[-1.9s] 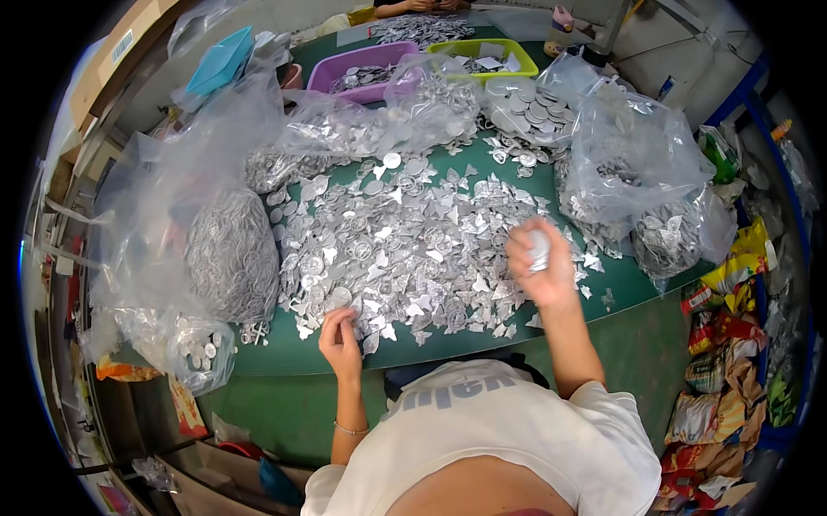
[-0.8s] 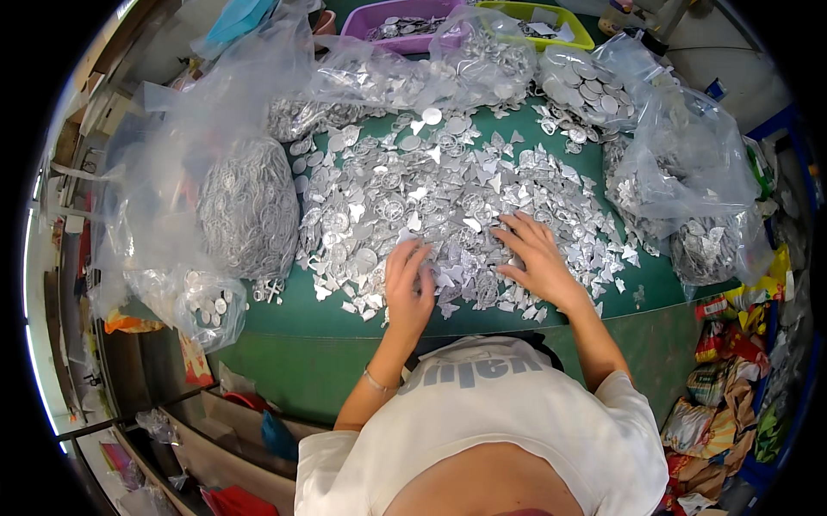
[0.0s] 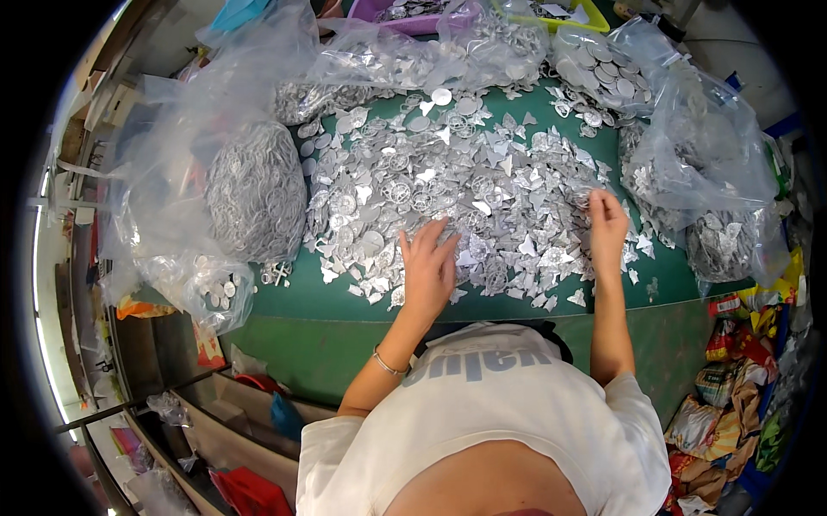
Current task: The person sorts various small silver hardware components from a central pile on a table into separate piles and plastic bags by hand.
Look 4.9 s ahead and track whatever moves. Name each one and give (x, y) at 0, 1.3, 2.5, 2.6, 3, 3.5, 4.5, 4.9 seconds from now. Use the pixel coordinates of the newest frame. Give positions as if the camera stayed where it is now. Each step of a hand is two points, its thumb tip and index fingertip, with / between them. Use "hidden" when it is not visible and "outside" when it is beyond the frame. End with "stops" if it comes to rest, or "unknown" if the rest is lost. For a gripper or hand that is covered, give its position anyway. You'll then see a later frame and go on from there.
bunch of round silver openwork pendants: hidden hidden (383, 225) (384, 226) (386, 229) (389, 242) (393, 233) (416, 278)
left hand: (452, 253)/(457, 238) (410, 194)/(388, 189) (355, 209)/(388, 191) (354, 210)/(389, 191) (358, 212)/(392, 193) (409, 228)/(414, 236) (384, 207)/(401, 204) (435, 268)/(442, 261)
right hand: (591, 194)/(584, 199) (443, 186)/(453, 174) (451, 169)/(454, 173) (461, 163)/(455, 173) (461, 170)/(455, 179) (481, 195)/(475, 182) (489, 247)/(490, 234) (503, 286)/(506, 258)

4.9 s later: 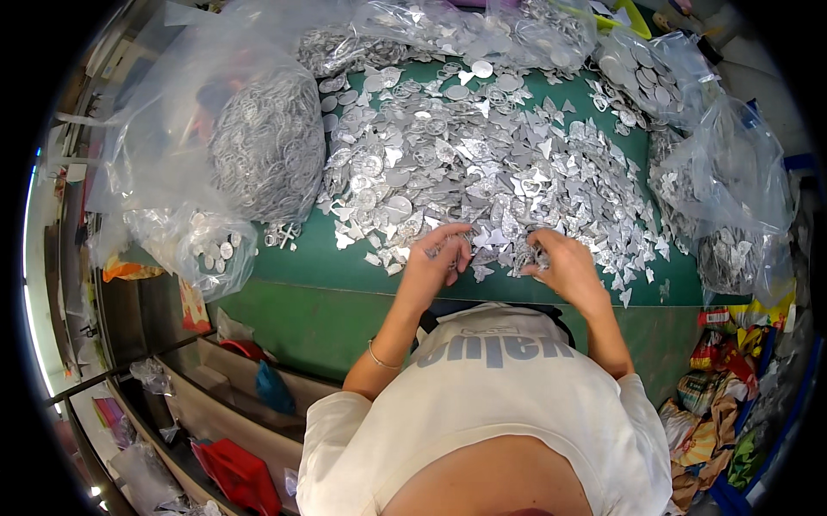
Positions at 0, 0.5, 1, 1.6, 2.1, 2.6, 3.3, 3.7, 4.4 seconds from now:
bunch of round silver openwork pendants: (441, 252) (461, 270) (493, 293) (473, 296) (484, 289) (487, 286) (495, 282) (507, 274) (481, 227)
left hand: (463, 242)/(469, 236) (484, 266)/(489, 266) (481, 242)/(512, 257) (475, 261)/(497, 259) (494, 258)/(506, 259) (496, 253)/(507, 255) (499, 249)/(518, 250) (510, 239)/(526, 238) (475, 188)/(494, 194)
right hand: (527, 269)/(534, 241) (544, 247)/(551, 236) (489, 307)/(477, 283) (603, 223)/(599, 219) (560, 215)/(568, 204) (575, 218)/(577, 205) (614, 207)/(606, 201) (541, 225)/(533, 215) (505, 125)/(518, 124)

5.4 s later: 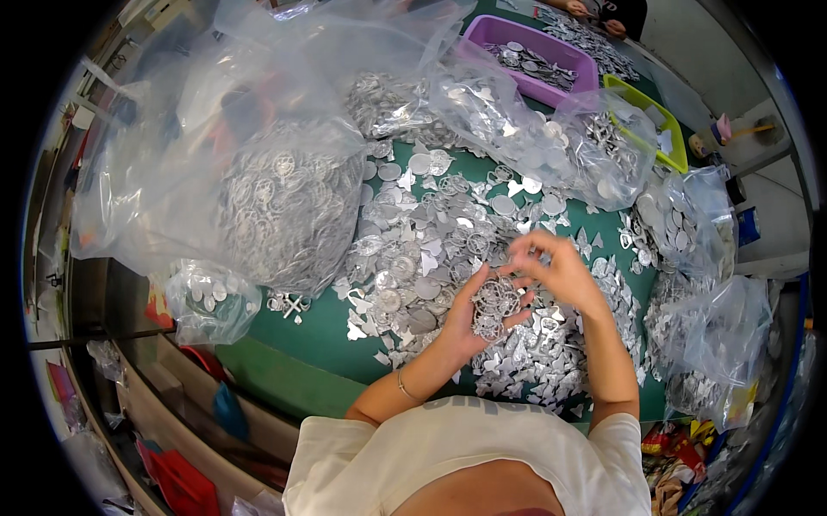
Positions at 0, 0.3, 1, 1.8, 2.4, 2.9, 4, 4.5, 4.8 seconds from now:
bunch of round silver openwork pendants: (495, 307) (485, 304) (468, 291) (470, 294) (475, 294) (476, 292) (481, 297) stops
left hand: (482, 267)/(510, 268) (481, 273)/(496, 265) (449, 264)/(461, 252) (456, 267)/(466, 254) (462, 267)/(474, 254) (463, 266)/(475, 253) (471, 270)/(484, 256) (471, 272)/(488, 261) (473, 273)/(490, 262)
right hand: (517, 258)/(515, 249) (503, 186)/(503, 168) (468, 186)/(467, 175) (461, 204)/(454, 176) (458, 207)/(445, 186) (469, 203)/(460, 188) (450, 188)/(436, 182) (415, 218)/(420, 212) (427, 178)/(407, 175)

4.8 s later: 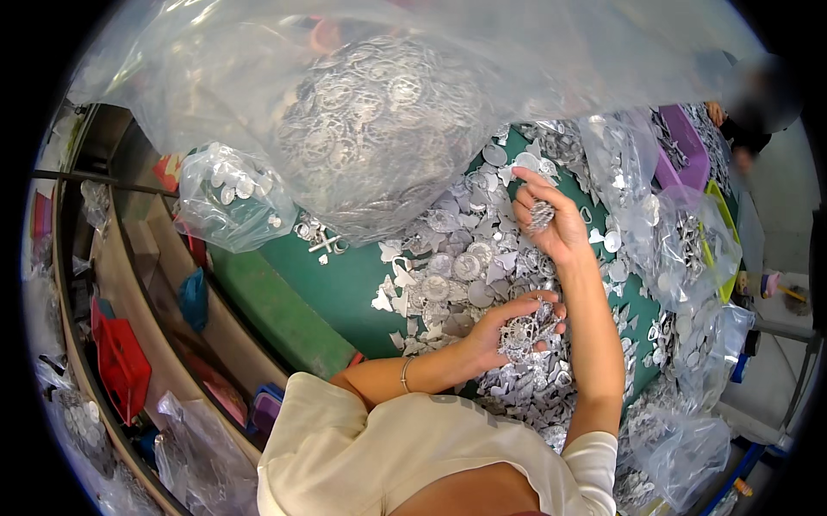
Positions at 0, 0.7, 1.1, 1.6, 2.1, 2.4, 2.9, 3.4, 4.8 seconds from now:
bunch of round silver openwork pendants: (526, 332) (527, 333) (527, 328) (534, 320) (549, 361) (531, 369) (521, 392) (496, 349) hidden
left hand: (533, 304)/(551, 300) (534, 303)/(554, 301) (533, 297)/(552, 295) (532, 288)/(550, 284) (552, 333)/(568, 320) (535, 341)/(551, 342) (526, 360)/(559, 361) (493, 322)/(512, 321) outside
right hand: (535, 187)/(514, 170) (561, 177)/(540, 160) (572, 195)/(555, 187) (555, 295)/(557, 292) (550, 357)/(565, 344) (521, 376)/(547, 353) (533, 406)/(553, 385) outside outside

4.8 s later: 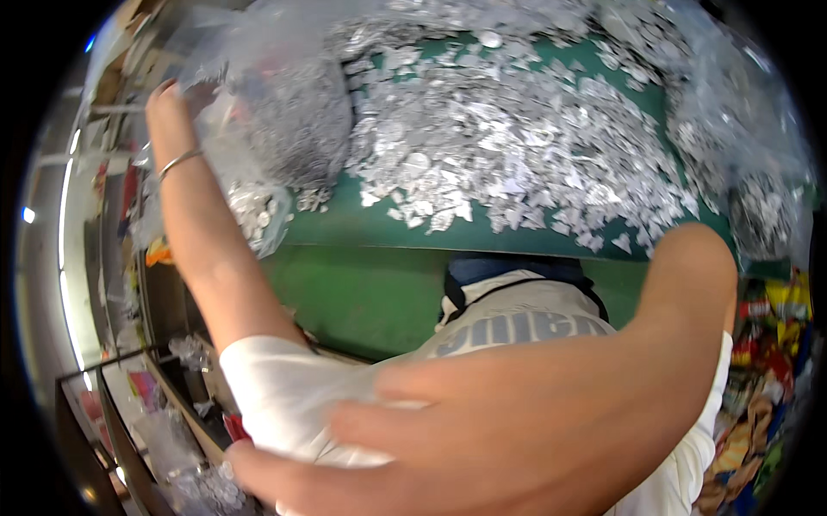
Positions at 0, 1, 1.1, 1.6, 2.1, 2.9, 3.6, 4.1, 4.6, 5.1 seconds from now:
left hand: (208, 75)/(199, 74) (479, 205)/(460, 159) (478, 196)/(460, 158) (465, 176)/(463, 162) (494, 199)/(482, 159) (477, 185)/(475, 164) (468, 185)/(464, 174) (449, 178)/(446, 169) (469, 191)/(468, 183) (487, 207)/(488, 199)
right hand: (386, 467)/(314, 477) (535, 190)/(522, 172) (548, 173)/(532, 159) (518, 190)/(515, 151) (567, 161)/(566, 148) (572, 161)/(572, 150) (542, 191)/(543, 165) (535, 160)/(535, 137) (564, 156)/(562, 140) (565, 123)/(568, 119)

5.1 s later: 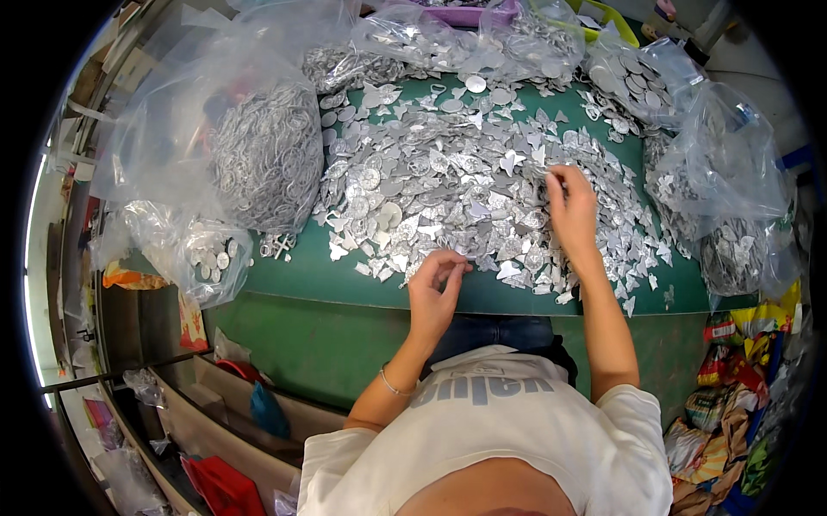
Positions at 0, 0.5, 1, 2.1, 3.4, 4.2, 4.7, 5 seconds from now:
handful of small silver metal pieces: hidden (496, 268) (560, 249) (632, 207) (588, 210) (810, 207) (574, 231) (489, 244)
left hand: (461, 267)/(462, 258) (482, 277)/(482, 266) (491, 279)/(495, 255) (448, 259)/(445, 242) (431, 261)/(433, 248) (424, 259)/(428, 249) (438, 260)/(441, 249) (458, 252)/(470, 235)
right hand: (544, 178)/(547, 174) (509, 269)/(503, 259) (579, 243)/(565, 238) (629, 203)/(623, 197) (577, 211)/(576, 212) unknown

